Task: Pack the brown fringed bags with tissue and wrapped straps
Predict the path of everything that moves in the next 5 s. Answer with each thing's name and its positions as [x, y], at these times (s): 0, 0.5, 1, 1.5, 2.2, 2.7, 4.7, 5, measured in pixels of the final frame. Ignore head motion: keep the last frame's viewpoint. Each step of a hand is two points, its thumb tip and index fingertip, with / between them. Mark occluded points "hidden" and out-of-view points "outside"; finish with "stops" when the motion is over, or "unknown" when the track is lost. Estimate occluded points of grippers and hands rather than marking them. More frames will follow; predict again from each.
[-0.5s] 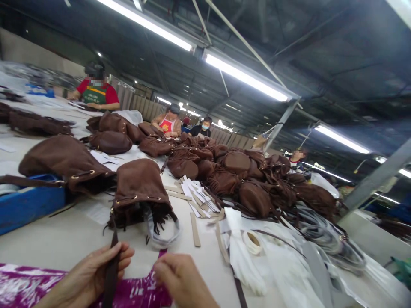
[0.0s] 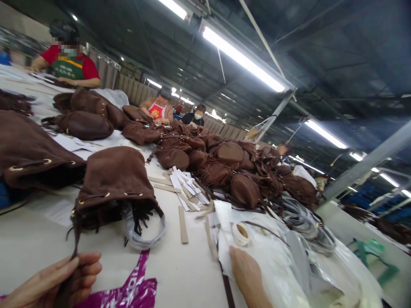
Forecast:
brown fringed drawstring bag: [116, 190] [116, 189] [116, 189] [116, 189] [116, 189] [116, 189] [103, 200] [102, 202]
clear plastic strap sleeve: hidden hidden hidden [239, 269] [234, 262] outside hidden hidden
right hand: [236, 254]/[230, 255] [240, 256]/[232, 249] [245, 262]/[236, 244] [249, 271]/[254, 283] unknown

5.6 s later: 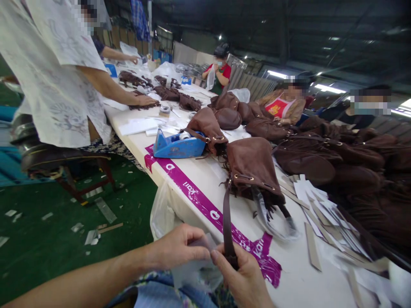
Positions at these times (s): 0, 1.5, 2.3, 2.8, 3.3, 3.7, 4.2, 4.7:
clear plastic strap sleeve: [196, 267] [200, 273] [199, 275] [201, 271] [207, 258] [205, 252] stops
left hand: [209, 260]/[206, 260] [210, 271]/[214, 281] [209, 271]/[216, 281] [212, 267]/[215, 274] [205, 253]/[219, 251] [204, 245]/[215, 243] [212, 246]/[215, 257] [214, 246]/[222, 254]
right hand: [211, 250]/[215, 261] [242, 225]/[241, 222] [234, 226]/[233, 222] [233, 229]/[229, 223] [231, 258]/[231, 252] [237, 250]/[236, 249] [237, 240]/[237, 236] [237, 242]/[238, 240]

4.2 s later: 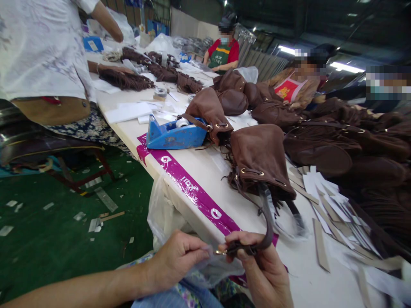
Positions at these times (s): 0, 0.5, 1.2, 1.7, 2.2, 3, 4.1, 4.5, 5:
brown fringed drawstring bag: [260, 161] [259, 159] [267, 164] [283, 168] [280, 167] [278, 165] [269, 161] [265, 159] [264, 158]
clear plastic strap sleeve: [204, 260] [204, 261] [207, 281] [222, 304] outside outside [316, 284] [315, 278] [304, 263]
left hand: [212, 253]/[216, 262] [214, 254]/[223, 260] [231, 263]/[231, 270] [244, 274]/[246, 268] [234, 287]/[212, 279] [250, 299]/[241, 254] [284, 248]/[293, 258] [288, 238]/[295, 248] [283, 238]/[285, 245]
right hand: [242, 250]/[242, 245] [242, 253]/[243, 250] [241, 241]/[232, 237] [243, 246]/[242, 246] [234, 251]/[240, 258] [243, 259]/[247, 266] [300, 282]/[300, 258] [321, 268]/[301, 269] [315, 252]/[303, 257]

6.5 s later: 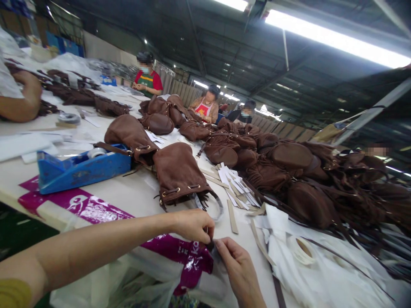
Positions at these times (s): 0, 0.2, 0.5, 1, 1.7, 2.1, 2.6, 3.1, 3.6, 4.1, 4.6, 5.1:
brown fringed drawstring bag: [180, 175] [181, 174] [179, 175] [172, 183] [169, 182] [168, 181] [169, 183] [172, 183] [172, 181] [172, 179] [173, 179] [175, 181]
clear plastic strap sleeve: [216, 258] [213, 256] [204, 260] [138, 300] outside outside outside outside [76, 302] outside [109, 297] outside
left hand: [206, 240]/[211, 244] [204, 238]/[208, 242] [197, 246]/[200, 248] outside/[136, 298] [72, 307]/outside [95, 288]/[116, 305] [96, 307]/outside outside outside [110, 266]/[120, 277] [124, 258]/[137, 274] [144, 279]/[146, 288]
right hand: [216, 240]/[214, 256] [213, 235]/[212, 251] [205, 244]/[206, 257] [153, 264]/[153, 258] [119, 257]/[124, 263] [120, 266]/[124, 267] [120, 259]/[124, 259] [122, 248]/[128, 243] [128, 238]/[133, 234] [132, 240]/[134, 239] [131, 253]/[132, 255] unknown

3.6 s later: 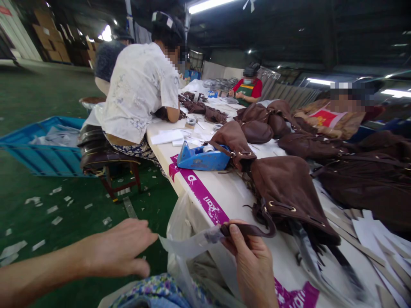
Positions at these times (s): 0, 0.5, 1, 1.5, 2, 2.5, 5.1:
brown fringed drawstring bag: [289, 197] [289, 194] [291, 194] [294, 198] [295, 196] [291, 192] [313, 190]
clear plastic strap sleeve: [189, 245] [198, 260] [213, 263] [225, 307] [236, 307] [261, 285] outside
left hand: [161, 261]/[170, 237] [219, 240]/[217, 254] [231, 243]/[231, 264] [246, 277]/[239, 286] [256, 288]/[242, 289] [258, 263]/[262, 253] [396, 269]/[400, 277]
right hand: [231, 226]/[229, 225] [234, 231]/[230, 229] [234, 242]/[229, 243] unknown

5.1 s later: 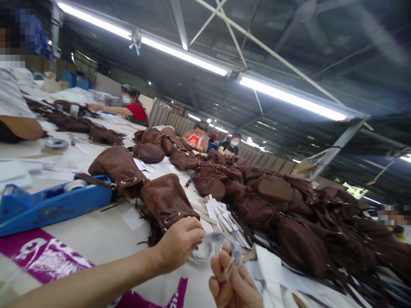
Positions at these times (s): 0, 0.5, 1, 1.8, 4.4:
brown fringed drawstring bag: [168, 207] [170, 202] [168, 207] [167, 209] [166, 220]
clear plastic strap sleeve: [220, 252] [211, 228] [201, 229] [199, 244] [139, 259]
left hand: [202, 241]/[205, 244] [206, 230]/[200, 240] [188, 231]/[191, 233] [190, 235]/[188, 240] unknown
right hand: [229, 262]/[223, 245] [204, 228]/[199, 210] [196, 230]/[187, 214] [213, 257]/[201, 243] [197, 207]/[199, 205]

